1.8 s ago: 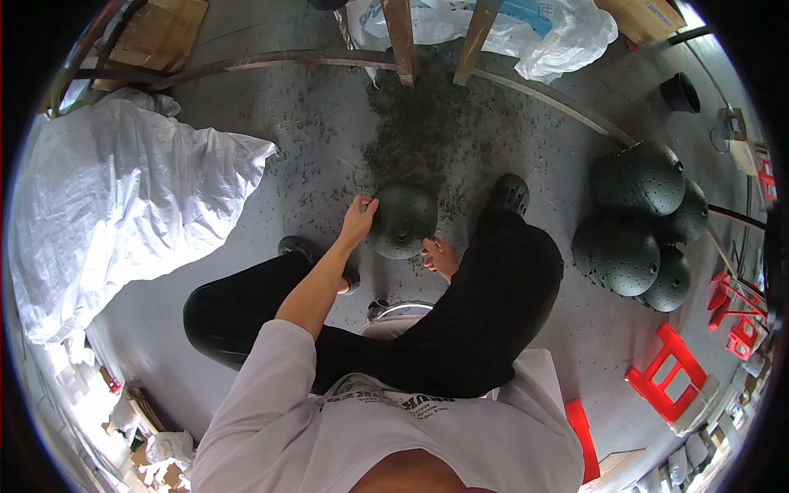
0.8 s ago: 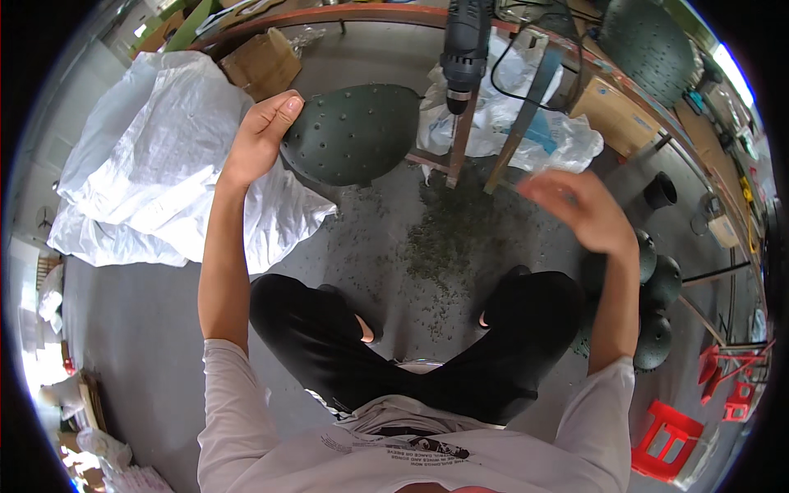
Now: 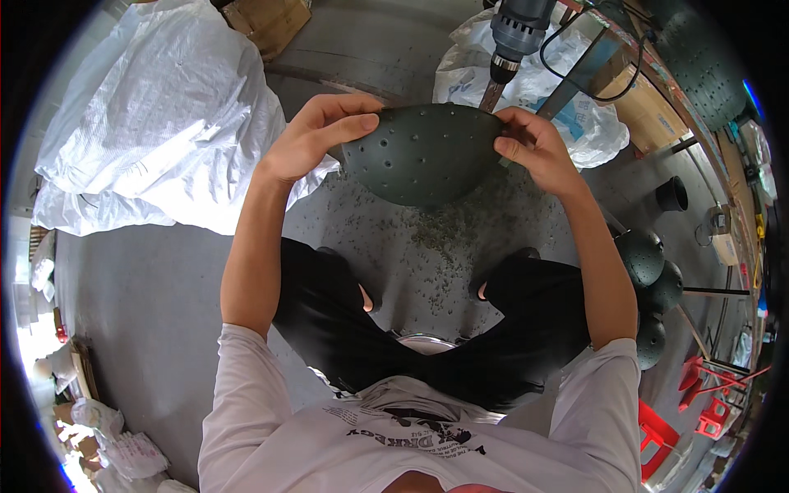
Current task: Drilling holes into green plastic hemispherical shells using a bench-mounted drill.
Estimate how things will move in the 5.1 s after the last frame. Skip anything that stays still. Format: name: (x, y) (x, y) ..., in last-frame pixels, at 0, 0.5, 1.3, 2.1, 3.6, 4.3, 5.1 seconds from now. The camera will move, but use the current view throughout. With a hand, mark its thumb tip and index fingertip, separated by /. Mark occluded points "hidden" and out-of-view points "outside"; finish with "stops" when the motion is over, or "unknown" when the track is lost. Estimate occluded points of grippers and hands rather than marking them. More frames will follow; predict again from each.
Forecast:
green plastic hemispherical shell: (422, 153) (425, 153) (429, 150) (430, 148) (442, 187) (468, 157) (455, 148)
left hand: (373, 121)/(386, 125) (372, 134)/(381, 133) (357, 131)/(375, 117) (335, 122)/(362, 107) (377, 137)/(415, 138) (361, 115)/(407, 111) (375, 143)/(385, 122)
right hand: (493, 142)/(489, 127) (490, 143)/(489, 126) (497, 135)/(491, 126) (502, 142)/(499, 136) (487, 170)/(494, 161) (554, 118)/(526, 109) (523, 121)/(521, 123)

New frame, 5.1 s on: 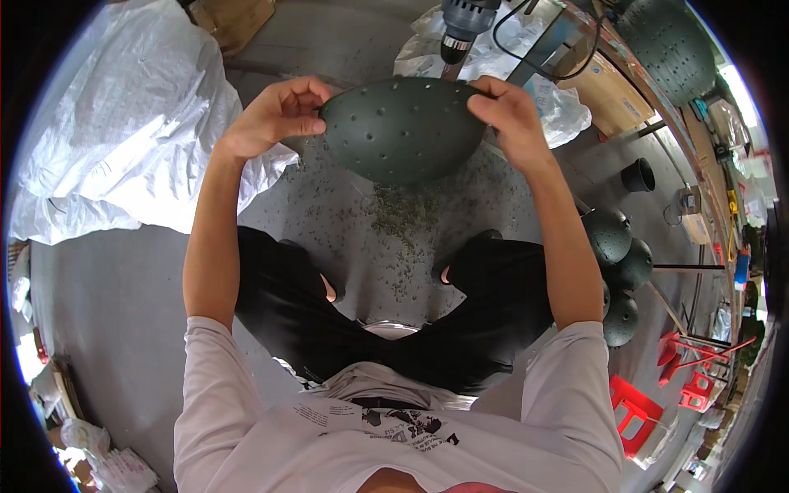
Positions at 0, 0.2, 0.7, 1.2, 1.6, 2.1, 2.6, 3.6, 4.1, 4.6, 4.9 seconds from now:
green plastic hemispherical shell: (403, 129) (409, 139) (444, 155) (424, 170) (418, 168) (412, 161) (423, 166) (433, 183) (407, 206) (378, 180) (381, 194)
left hand: (325, 130)/(334, 108) (331, 141)/(339, 117) (355, 150)/(369, 116) (395, 134)/(393, 133) (388, 131)/(392, 125) (379, 123)/(384, 112) (390, 128)/(398, 118) (410, 160)/(415, 157) (373, 195)/(383, 184) (360, 181)/(365, 178) (371, 189)/(373, 188)
right hand: (470, 100)/(470, 102) (453, 116)/(467, 121) (441, 139)/(465, 126) (411, 147)/(428, 135) (406, 141)/(419, 131) (409, 137)/(418, 127) (424, 140)/(431, 127) (568, 263)/(562, 264) (463, 326)/(464, 328) (448, 274)/(448, 273) (600, 195)/(597, 195)

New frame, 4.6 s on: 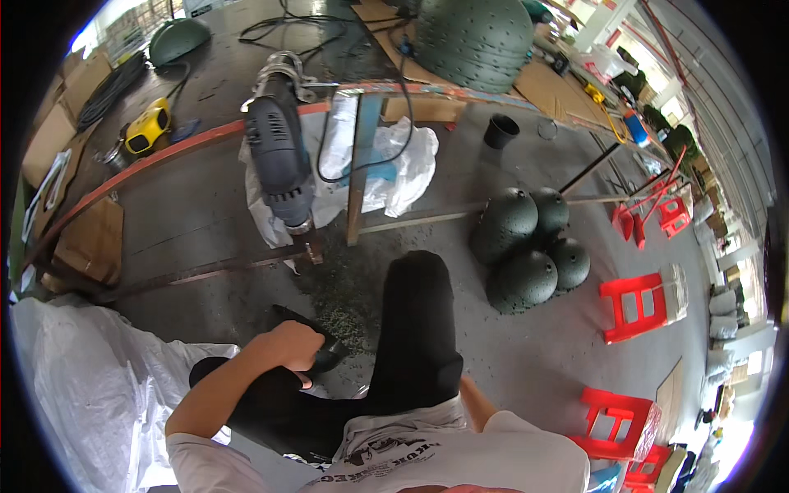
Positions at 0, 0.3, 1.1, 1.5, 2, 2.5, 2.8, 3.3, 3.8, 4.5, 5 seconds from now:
green plastic hemispherical shell: (320, 345) (331, 353) (299, 332) (297, 326) (290, 327) (291, 326) (286, 331) (288, 314) (283, 325) (278, 316) (212, 283)
black power plug with cord: hidden hidden hidden hidden (399, 4) outside outside outside (274, 11) (217, 62) (192, 104)
left hand: (310, 357)/(310, 349) (322, 358)/(321, 352) (307, 331)/(309, 329) (303, 322)/(306, 323) (296, 320)/(300, 322) (293, 318)/(297, 320) (289, 316)/(293, 318) (284, 307)/(287, 305) (276, 313)/(275, 312) (285, 304)/(285, 302) (214, 239)/(212, 233)
right hand: (420, 349)/(419, 347) (494, 229)/(490, 230) (327, 57)/(316, 54) (325, 7)/(323, 1) (408, 5)/(406, 6) outside outside outside (272, 51)/(273, 44) (228, 61)/(237, 52) (195, 104)/(215, 84)

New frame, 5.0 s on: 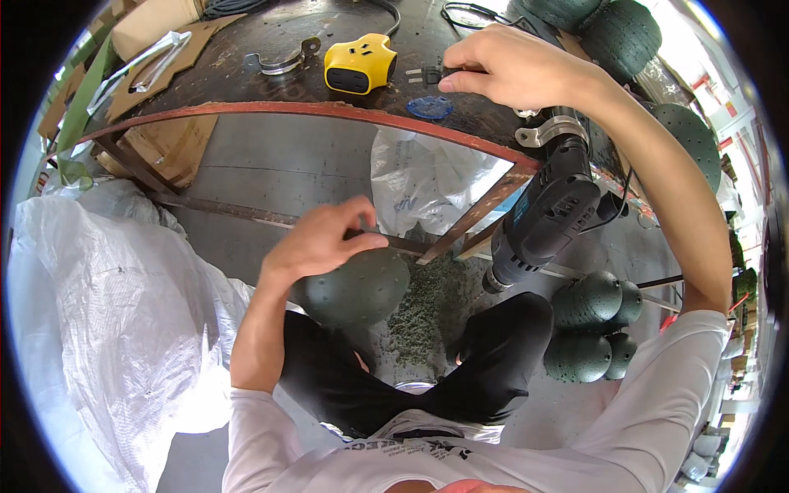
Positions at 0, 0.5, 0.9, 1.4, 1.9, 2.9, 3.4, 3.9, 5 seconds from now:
green plastic hemispherical shell: (354, 283) (288, 183) (282, 156) (283, 157) (283, 157) (415, 432) (450, 376) (450, 331) (452, 319)
black power plug with cord: (432, 75) (426, 73) (402, 77) (409, 76) (404, 71) hidden hidden hidden hidden
left hand: (377, 238)/(370, 225) (329, 74)/(330, 36) (347, 78)/(345, 41) (348, 79)/(347, 46) (355, 78)/(353, 45) (407, 370)/(401, 357) (442, 373)/(437, 366) (438, 321)/(436, 308) (446, 299)/(440, 288)
right hand: (442, 81)/(471, 73) (425, 82)/(458, 78) (417, 83)/(451, 79) (415, 90)/(452, 87) (412, 86)/(440, 77) (452, 431)/(446, 397) (473, 369)/(462, 359) (471, 321)/(460, 308) (473, 299)/(464, 288)

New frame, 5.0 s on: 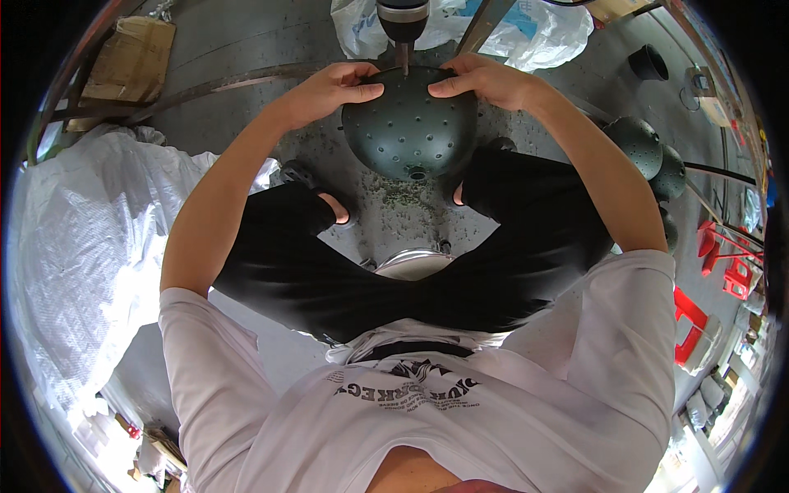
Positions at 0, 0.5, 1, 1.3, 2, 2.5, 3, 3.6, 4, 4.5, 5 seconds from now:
green plastic hemispherical shell: (409, 123) (412, 125) (412, 125) (411, 126) (410, 127) (408, 129) (415, 127) (415, 144) (416, 148) (418, 148) (425, 147)
left hand: (385, 90)/(387, 86) (383, 85)/(384, 87) (382, 84)/(387, 87) (382, 86)/(386, 87) (383, 74)/(385, 85) (382, 80)/(384, 79) (378, 64)/(384, 75) (389, 144)/(403, 127) (397, 139)/(397, 134) (391, 140)/(398, 130) (375, 129)/(381, 116)
right hand: (433, 93)/(429, 88) (430, 90)/(431, 76) (430, 88)/(431, 84) (429, 85)/(429, 84) (430, 82)/(427, 88) (429, 80)/(426, 89) (432, 71)/(423, 79) (437, 128)/(430, 111) (439, 134)/(435, 117) (448, 133)/(438, 115) (486, 115)/(466, 108)

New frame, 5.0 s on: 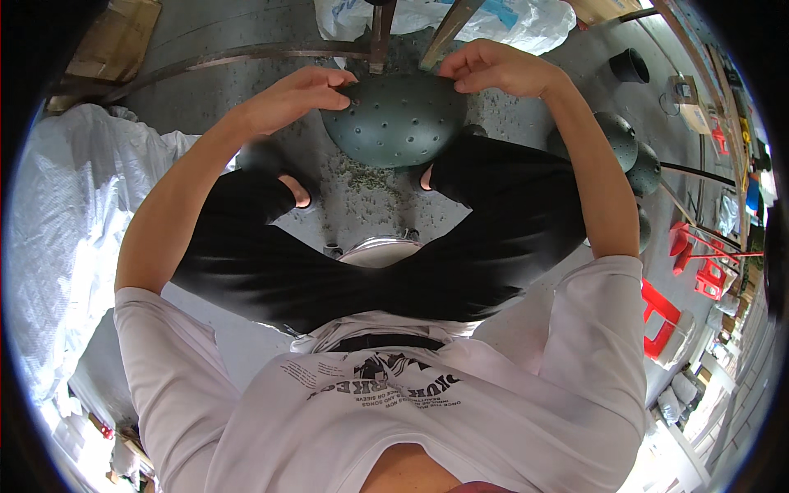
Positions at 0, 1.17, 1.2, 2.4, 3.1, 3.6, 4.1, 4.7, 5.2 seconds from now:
green plastic hemispherical shell: (393, 120) (389, 122) (385, 122) (378, 97) (376, 91) stops
left hand: (342, 98)/(350, 89) (334, 79)/(346, 92) (329, 75)/(343, 89) (353, 76)/(347, 75) (346, 61)/(342, 64) (345, 61)/(339, 67) unknown
right hand: (458, 89)/(438, 83) (445, 87)/(426, 82) (445, 92)/(429, 85) (416, 67)/(424, 73) (415, 55)/(419, 68) stops

